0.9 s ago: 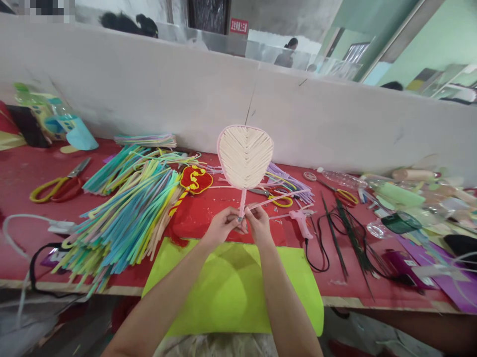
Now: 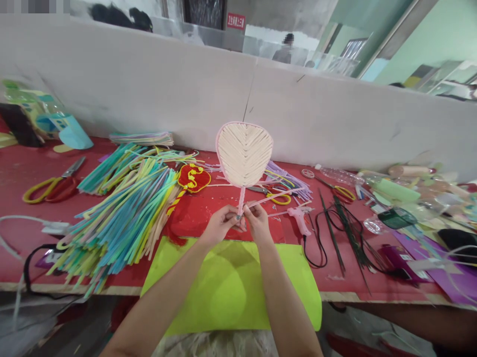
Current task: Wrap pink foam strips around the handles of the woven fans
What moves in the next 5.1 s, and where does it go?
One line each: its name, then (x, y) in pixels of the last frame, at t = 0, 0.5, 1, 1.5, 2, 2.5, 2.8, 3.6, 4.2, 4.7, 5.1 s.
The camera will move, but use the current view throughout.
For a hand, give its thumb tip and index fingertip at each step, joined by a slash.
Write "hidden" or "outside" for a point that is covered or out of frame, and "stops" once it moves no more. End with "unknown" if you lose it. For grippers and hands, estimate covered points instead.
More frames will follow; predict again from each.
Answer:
woven fan with pink rim: (244, 156) (243, 156) (244, 155) (245, 157) (248, 159) (252, 157) (262, 159) (261, 163) (254, 166) (256, 165) (261, 170)
long pink foam strip: (276, 195) (276, 195) (276, 194) (280, 197) (269, 195) (241, 196) (239, 175) (181, 179) (191, 187) (206, 183) (209, 185)
right hand: (245, 208)/(245, 208) (245, 208)/(245, 209) (245, 208)/(245, 209) (245, 208)/(246, 208) (244, 209)/(242, 211) (243, 208)/(242, 210) (243, 210)/(237, 209) (242, 209)/(234, 209) (242, 208)/(234, 207) (242, 209)/(236, 209) (248, 206)/(244, 211)

